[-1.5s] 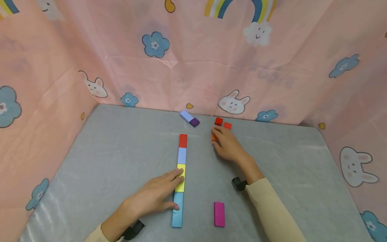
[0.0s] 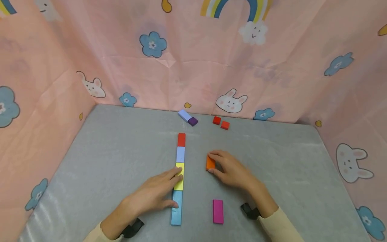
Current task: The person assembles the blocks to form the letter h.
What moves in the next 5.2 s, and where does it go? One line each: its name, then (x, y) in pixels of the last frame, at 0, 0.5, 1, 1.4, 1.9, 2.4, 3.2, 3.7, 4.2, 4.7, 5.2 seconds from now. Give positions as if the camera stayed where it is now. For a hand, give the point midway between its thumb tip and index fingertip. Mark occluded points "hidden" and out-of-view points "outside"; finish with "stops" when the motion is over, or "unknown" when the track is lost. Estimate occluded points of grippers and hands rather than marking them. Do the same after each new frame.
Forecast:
orange rectangular block: (210, 163) (212, 172) (215, 182) (217, 185) (217, 186) stops
right hand: (214, 162) (215, 171) (217, 181) (219, 184) (219, 185) (221, 187) (221, 190) (227, 180) (230, 166) (232, 150) (229, 135)

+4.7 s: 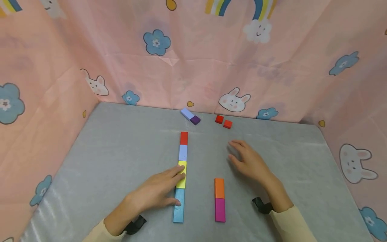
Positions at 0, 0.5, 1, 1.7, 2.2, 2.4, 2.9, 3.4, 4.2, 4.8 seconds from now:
small red square block: (227, 124) (227, 124) (226, 125) (226, 130) (224, 135) (223, 137) (223, 140) (222, 149) (219, 168) (221, 171)
right hand: (235, 149) (231, 134) (227, 126) (229, 130) (226, 135) (225, 137) (225, 139) (225, 148) (222, 169) (224, 171)

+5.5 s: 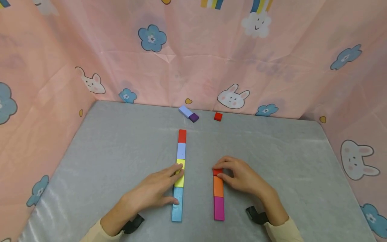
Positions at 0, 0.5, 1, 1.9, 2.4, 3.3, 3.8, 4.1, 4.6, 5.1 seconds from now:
right hand: (220, 172) (221, 171) (221, 170) (220, 192) stops

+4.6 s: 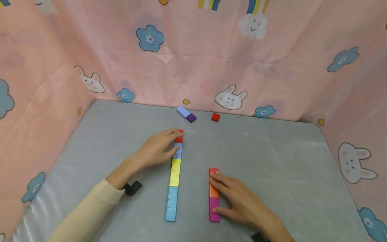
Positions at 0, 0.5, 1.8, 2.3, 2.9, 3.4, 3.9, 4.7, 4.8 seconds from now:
lavender rectangular block: (183, 112) (183, 112) (183, 117) (181, 121) (180, 124) (191, 141) (193, 154) (194, 161) (194, 161)
left hand: (187, 142) (186, 123) (190, 117) (187, 120) (189, 126) (201, 142) (203, 155) (203, 161) (203, 161)

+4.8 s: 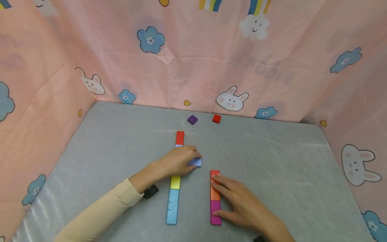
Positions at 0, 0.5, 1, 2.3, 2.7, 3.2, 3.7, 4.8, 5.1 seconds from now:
left hand: (204, 163) (203, 164) (202, 164) (202, 151) (201, 135) (202, 123) (202, 122) (201, 125) (201, 127)

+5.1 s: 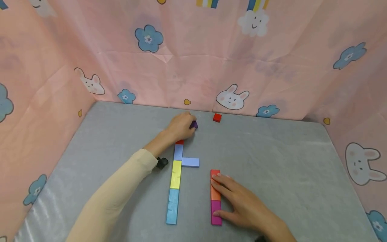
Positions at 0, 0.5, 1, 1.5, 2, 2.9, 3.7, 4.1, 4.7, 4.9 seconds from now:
small dark purple square block: (193, 125) (196, 134) (201, 147) (204, 159) (204, 162) stops
left hand: (201, 126) (204, 135) (210, 148) (214, 160) (213, 163) (212, 164) (211, 163) (211, 164) (215, 152) (217, 145)

